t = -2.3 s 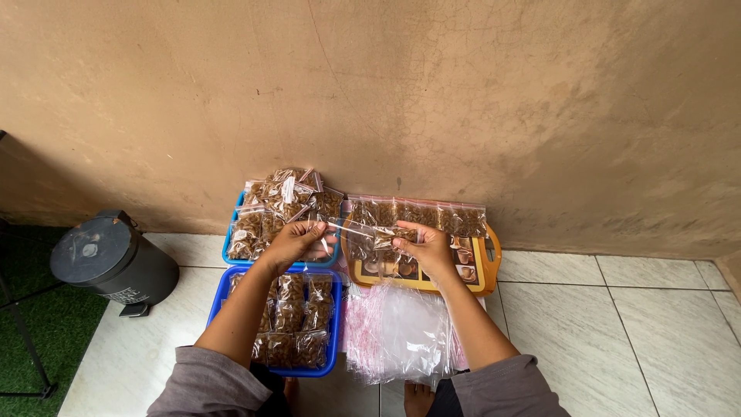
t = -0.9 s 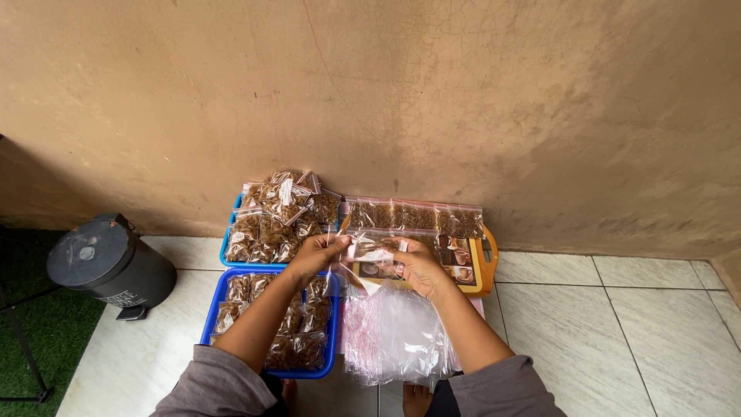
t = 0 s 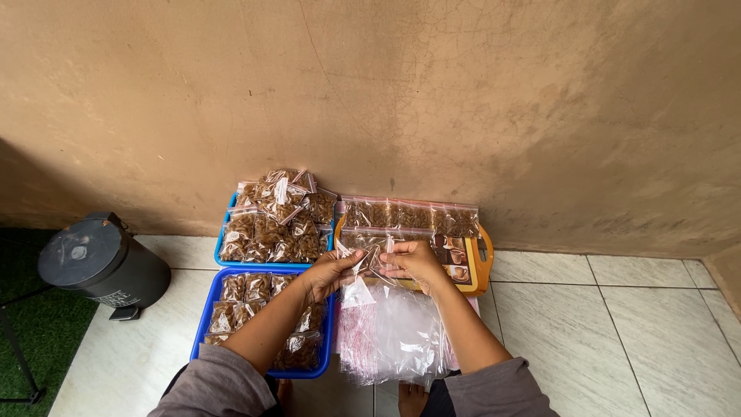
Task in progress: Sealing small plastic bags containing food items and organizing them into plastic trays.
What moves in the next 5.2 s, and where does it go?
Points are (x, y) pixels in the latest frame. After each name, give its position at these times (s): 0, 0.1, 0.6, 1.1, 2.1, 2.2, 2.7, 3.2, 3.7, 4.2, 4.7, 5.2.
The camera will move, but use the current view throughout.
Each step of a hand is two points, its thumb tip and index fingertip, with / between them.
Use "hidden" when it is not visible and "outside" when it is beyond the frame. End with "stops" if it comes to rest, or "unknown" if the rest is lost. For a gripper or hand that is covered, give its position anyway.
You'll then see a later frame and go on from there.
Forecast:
clear zip bag: (362, 276) (362, 276) (363, 273) (364, 273) (364, 268) (364, 268) (364, 268) (363, 269) (353, 271) (315, 267) (226, 247) (205, 245)
small packet of brown food: (369, 255) (369, 255) (362, 255) (364, 255) (360, 253) (360, 253) (360, 253) (362, 253) (352, 254) (312, 252) (228, 233) (201, 231)
left hand: (360, 253)/(363, 258) (359, 251)/(362, 257) (366, 260)/(368, 264) (357, 241)/(365, 254) (361, 253)/(363, 255) (360, 253)/(362, 256) (364, 257)/(366, 258) (353, 242)/(358, 252) (340, 244)/(349, 252) (301, 243)/(312, 252) (183, 228)/(202, 237) (164, 226)/(187, 234)
right hand: (384, 256)/(385, 254) (385, 258)/(385, 254) (377, 258)/(375, 253) (382, 255)/(383, 250) (383, 250)/(384, 246) (384, 249)/(385, 245) (378, 254)/(380, 249) (380, 251)/(384, 246) (369, 254)/(373, 247) (376, 243)/(375, 237) (331, 245)/(329, 246) (285, 200)/(291, 211)

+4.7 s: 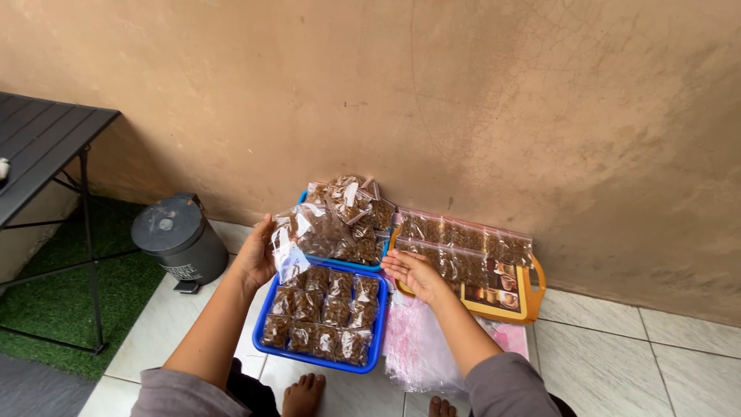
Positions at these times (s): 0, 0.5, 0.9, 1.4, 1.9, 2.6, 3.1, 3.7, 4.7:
clear zip bag: (300, 236) (282, 231) (291, 233) (351, 228) (370, 237) (385, 255) (384, 257) (400, 269) (408, 269)
small packet of brown food: (303, 224) (280, 218) (290, 221) (351, 218) (368, 220) (379, 234) (378, 237) (392, 248) (403, 250)
small packet of brown food: hidden (371, 209) (373, 216) (435, 238) (458, 240) (454, 248) (435, 255) (421, 264) (422, 265)
left hand: (268, 212)/(280, 224) (252, 208)/(268, 218) (263, 212)/(276, 221) (333, 205)/(343, 215) (375, 231)/(371, 228) (388, 247)/(381, 244) (388, 252)/(384, 247) (398, 251)/(397, 254) (405, 264)/(403, 251)
right hand: (394, 251)/(390, 252) (353, 204)/(355, 214) (378, 220)/(379, 219) (429, 240)/(434, 231) (467, 235)/(464, 231) (460, 239)/(458, 237) (445, 247)/(443, 243) (437, 257)/(424, 246) (436, 265)/(436, 256)

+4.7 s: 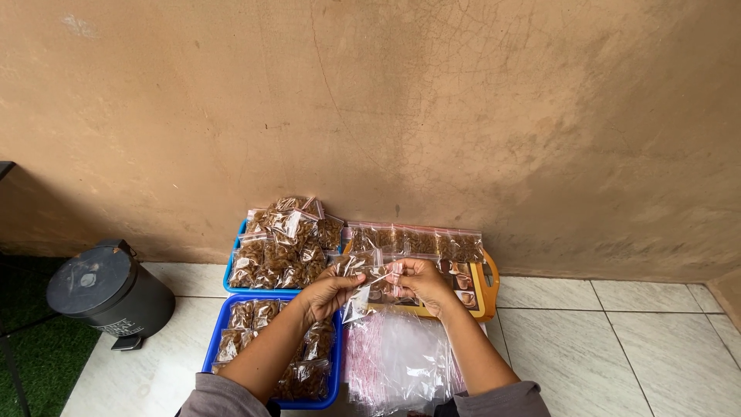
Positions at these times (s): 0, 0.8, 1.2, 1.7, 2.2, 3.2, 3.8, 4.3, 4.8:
clear zip bag: (364, 285) (366, 288) (366, 289) (367, 290) (367, 291) (370, 290) (371, 288) (362, 287) (348, 288)
small packet of brown food: (357, 265) (362, 268) (362, 269) (362, 269) (363, 269) (366, 269) (365, 267) (352, 270) (335, 273)
small packet of brown food: (375, 279) (373, 285) (374, 285) (374, 284) (374, 283) (376, 280) (375, 279) (369, 276) (357, 281)
left hand: (360, 280)/(357, 266) (361, 281)/(361, 273) (356, 277)/(359, 274) (362, 283)/(362, 277) (366, 284)/(366, 276) (369, 286)/(367, 274) (363, 279)/(362, 275) (354, 285)/(354, 274) (338, 284)/(340, 279)
right hand: (389, 277)/(388, 267) (381, 281)/(385, 272) (385, 280)/(390, 271) (387, 280)/(390, 275) (387, 281)/(387, 274) (383, 288)/(388, 273) (384, 281)/(387, 271) (382, 284)/(386, 274) (368, 287)/(371, 277)

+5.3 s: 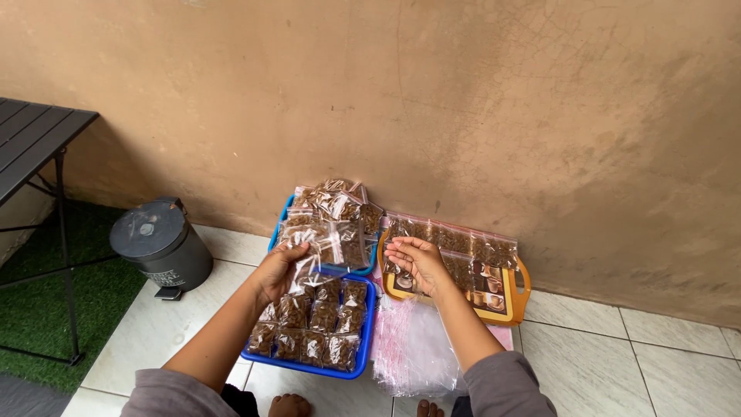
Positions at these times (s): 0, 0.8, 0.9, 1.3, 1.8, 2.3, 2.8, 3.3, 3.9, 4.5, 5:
clear zip bag: (322, 250) (279, 224) (283, 224) (295, 224) (355, 230) (379, 244) (374, 250) (381, 256) (393, 262) (397, 266) (399, 266)
small packet of brown food: (343, 246) (298, 223) (302, 223) (312, 223) (368, 222) (395, 238) (384, 240) (392, 247) (396, 249) stops
small packet of brown food: hidden (358, 235) (358, 237) (379, 229) (441, 253) (453, 258) (454, 254) (443, 257) (420, 270) (411, 274) (405, 277)
left hand: (305, 245)/(305, 246) (250, 214)/(257, 218) (254, 213)/(260, 218) (266, 212)/(272, 217) (333, 215)/(334, 219) (358, 227)/(359, 230) (371, 232)/(373, 235) (366, 259)/(369, 245) (378, 250)/(383, 248) (383, 246)/(389, 252) (385, 247)/(392, 253)
right hand: (397, 243)/(395, 238) (347, 233)/(361, 224) (346, 232)/(357, 226) (370, 241)/(375, 230) (428, 257)/(435, 240) (462, 255)/(460, 253) (456, 252)/(459, 246) (444, 252)/(446, 244) (433, 256)/(423, 252) (417, 274)/(418, 258) (419, 275)/(419, 260)

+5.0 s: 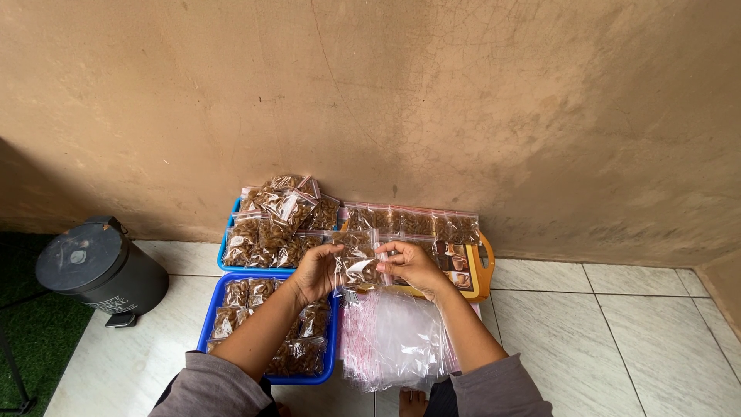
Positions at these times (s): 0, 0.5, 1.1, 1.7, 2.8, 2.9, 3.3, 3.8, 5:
clear zip bag: (358, 261) (358, 261) (359, 260) (361, 256) (373, 232) (378, 232) (377, 243) (374, 238) (370, 239)
left hand: (340, 243)/(349, 247) (343, 244)/(351, 248) (352, 262)/(353, 249) (355, 258)/(353, 239) (322, 225)/(344, 234) (331, 224)/(348, 238) (362, 253)/(358, 253) (356, 248)/(359, 244) (362, 259)/(359, 251)
right hand: (378, 267)/(377, 251) (370, 274)/(371, 252) (371, 272)/(376, 251) (383, 260)/(387, 253) (385, 244)/(386, 233) (390, 248)/(393, 233) (390, 254)/(387, 242) (381, 263)/(385, 253) (374, 270)/(380, 260)

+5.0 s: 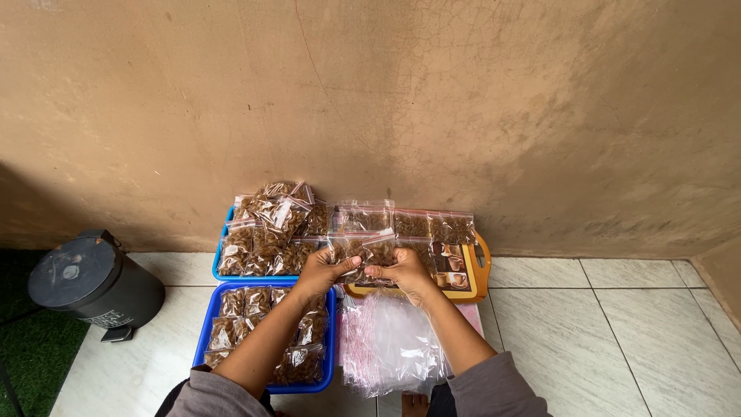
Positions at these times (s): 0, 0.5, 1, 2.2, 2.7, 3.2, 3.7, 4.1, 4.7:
left hand: (356, 261)/(353, 253) (356, 261)/(354, 257) (350, 252)/(355, 251) (346, 247)/(353, 253) (360, 272)/(360, 253) (355, 259)/(355, 250) (352, 258)/(353, 248) (357, 270)/(353, 249) (356, 271)/(352, 250)
right hand: (368, 273)/(374, 261) (372, 258)/(375, 253) (379, 251)/(379, 251) (382, 247)/(377, 243) (377, 270)/(380, 255) (378, 255)/(378, 251) (374, 272)/(381, 264) stops

